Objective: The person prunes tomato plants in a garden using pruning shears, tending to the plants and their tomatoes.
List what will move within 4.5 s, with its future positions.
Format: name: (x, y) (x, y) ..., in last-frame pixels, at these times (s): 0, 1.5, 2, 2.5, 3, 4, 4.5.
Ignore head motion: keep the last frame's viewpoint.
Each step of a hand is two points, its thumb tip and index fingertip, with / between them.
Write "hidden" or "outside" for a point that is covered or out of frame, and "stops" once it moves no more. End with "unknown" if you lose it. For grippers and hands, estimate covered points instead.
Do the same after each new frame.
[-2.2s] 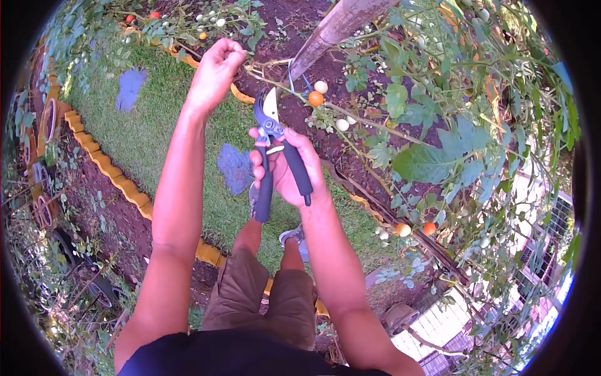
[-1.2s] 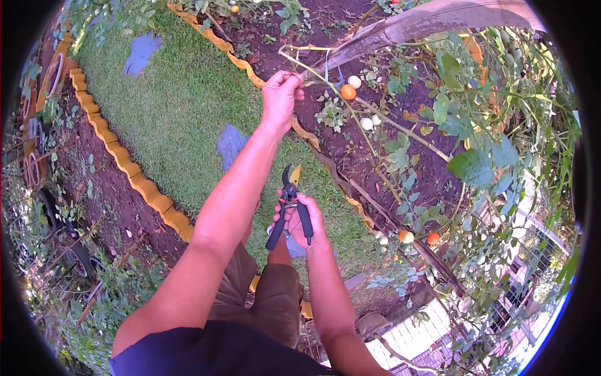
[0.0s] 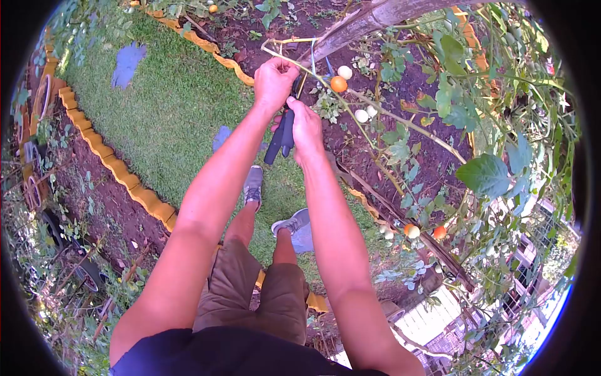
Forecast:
black-handled pruning shears: (288, 118) (330, 275) (336, 222) (327, 228) (351, 213) (346, 219) (368, 204)
leafy green tomato sprig: hidden (437, 209) (437, 209) (437, 209) (443, 192) (426, 207) (436, 172)
left hand: (297, 67)/(292, 68) (255, 239)/(255, 216) (395, 160)/(404, 132) (407, 165)/(409, 158) (413, 142)/(413, 130) (384, 154)/(381, 145) (402, 152)/(402, 140)
right hand: (290, 99)/(283, 107) (326, 270)/(327, 268) (331, 219)/(332, 209) (324, 217)/(325, 207) (362, 211)/(345, 198) (363, 213)/(341, 205) (371, 194)/(372, 186)

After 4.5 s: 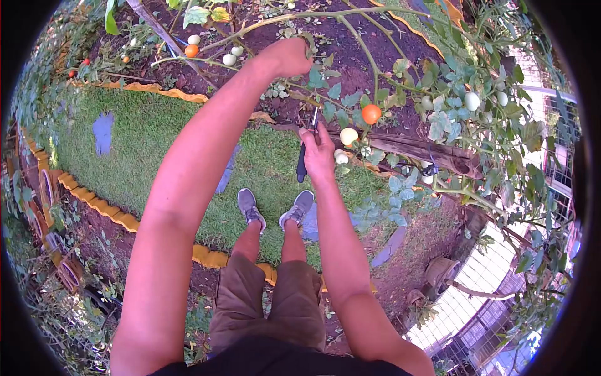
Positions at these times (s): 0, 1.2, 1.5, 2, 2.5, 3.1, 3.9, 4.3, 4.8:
black-handled pruning shears: (309, 144) (296, 138) (297, 137) (301, 144) (298, 146) (277, 194) (273, 237) (303, 269) (339, 287)
leafy green tomato sprig: (311, 52) (320, 68) (322, 67) (325, 84) (324, 84) (207, 107) hidden hidden hidden
left hand: (306, 71)/(305, 62) (307, 82)/(306, 72) (311, 80)/(309, 67) (314, 88)/(315, 77) (315, 85)/(314, 76) (242, 121)/(238, 116) (221, 137)/(211, 126) (202, 279)/(198, 274) (185, 276)/(189, 267)
right hand: (302, 131)/(306, 124) (291, 125)/(297, 118) (293, 122)/(296, 119) (294, 126)/(298, 119) (295, 126)/(294, 127) (275, 187)/(274, 188) (265, 234)/(267, 229) (293, 269)/(301, 265) (330, 292)/(338, 284)

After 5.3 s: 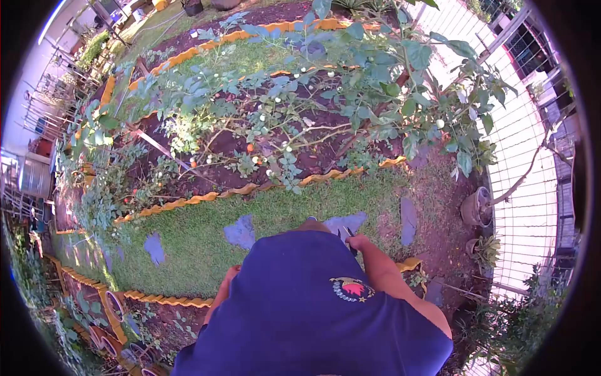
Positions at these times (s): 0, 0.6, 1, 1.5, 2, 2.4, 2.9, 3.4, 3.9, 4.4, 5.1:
black-handled pruning shears: (350, 241) (349, 215) (355, 217) (319, 146) (311, 138) (308, 133) (303, 131) (310, 133) (316, 136) (318, 138) (331, 147)
small pale tomato leaf: hidden hidden hidden hidden hidden hidden hidden hidden (301, 119) (311, 113) (245, 195)
left hand: (243, 266)/(242, 264) (289, 164)/(288, 157) (282, 126)/(285, 121) (287, 115)/(289, 112) (289, 116)/(289, 112) (288, 113)/(288, 108) (287, 115)/(287, 109) (287, 116)/(286, 111) (293, 119)/(296, 110) (305, 117)/(303, 112) (245, 202)/(242, 202)
right hand: (344, 241)/(351, 243) (344, 213)/(346, 217) (351, 218)/(357, 213) (314, 154)/(326, 143) (306, 146)/(315, 132) (303, 140)/(313, 123) (299, 139)/(307, 128) (306, 140)/(314, 123) (312, 144)/(322, 130) (314, 145)/(325, 132) (325, 156)/(337, 141)

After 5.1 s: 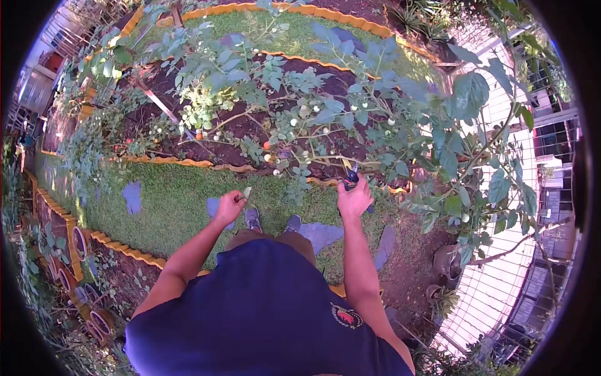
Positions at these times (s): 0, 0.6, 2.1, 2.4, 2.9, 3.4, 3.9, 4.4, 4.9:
black-handled pruning shears: (352, 179) (335, 243) hidden (277, 292) (217, 179) (245, 164) (246, 159) (247, 157) (248, 152)
left hand: (245, 200)/(241, 199) (232, 160)/(225, 155) (210, 270)/(207, 270) (197, 224)/(197, 220) (243, 143)/(249, 138) (276, 140)/(282, 139) (275, 139)/(279, 136) stops
right hand: (342, 185)/(360, 175) (326, 244)/(341, 242) (302, 313)/(302, 316) (272, 285)/(275, 289) (219, 173)/(219, 174) (247, 158)/(245, 158) (252, 153)/(247, 153) (255, 151)/(249, 151) (257, 147)/(252, 149)

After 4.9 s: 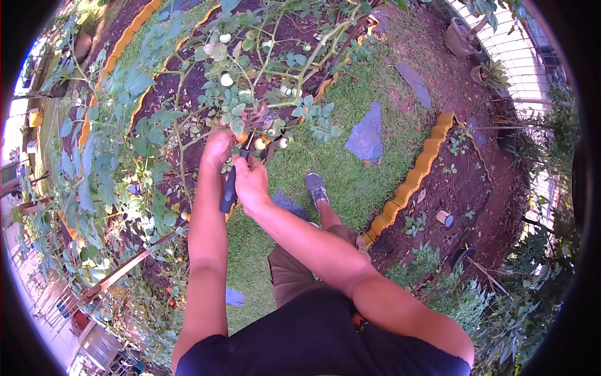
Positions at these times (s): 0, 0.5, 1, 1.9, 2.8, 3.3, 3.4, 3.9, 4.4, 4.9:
black-handled pruning shears: (236, 170) (241, 183) (285, 214) (366, 190) (327, 287) (321, 307) (311, 310) (255, 282) (282, 273) (247, 300)
left hand: (235, 123)/(236, 117) (216, 131)/(213, 128) (207, 154)/(195, 152) (293, 352)/(280, 341) outside outside outside outside (201, 343)/(192, 334) (166, 295)/(162, 284)
right hand: (236, 156)/(235, 163) (235, 172)/(237, 178) (280, 222)/(282, 208) (356, 189)/(355, 181) (318, 295)/(322, 280) (312, 313)/(317, 300) (301, 316)/(305, 302) (245, 293)/(249, 269) (271, 280)/(282, 265) (237, 305)/(253, 292)

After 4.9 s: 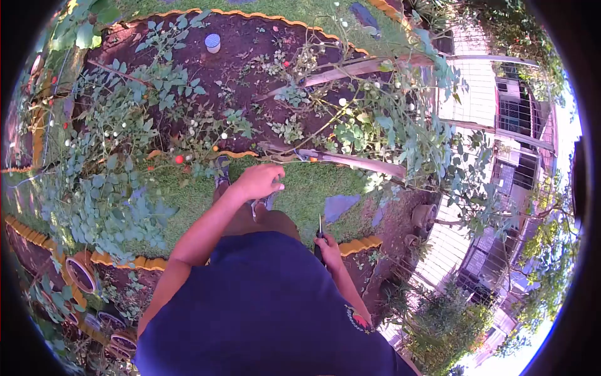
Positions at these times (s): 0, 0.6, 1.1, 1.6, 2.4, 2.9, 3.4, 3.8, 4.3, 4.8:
black-handled pruning shears: (319, 240) (302, 248) (316, 237) (324, 230) (364, 179) (365, 172) (364, 167) (360, 178) (305, 245) (293, 262)
left hand: (280, 188)/(281, 176) (332, 134)/(333, 126) (280, 125)/(282, 116) (332, 187)/(329, 178) (351, 159)/(349, 161) (349, 157)/(347, 158) (347, 158)/(346, 157) (338, 162)/(338, 160) (246, 213)/(245, 209) (242, 167)/(232, 160)
right hand: (316, 239)/(320, 237) (299, 244)/(301, 242) (316, 238)/(315, 233) (325, 231)/(321, 227) (358, 186)/(362, 179) (358, 182)/(364, 170) (357, 178)/(362, 167) (356, 184)/(360, 176) (303, 248)/(306, 245) (292, 262)/(294, 261)

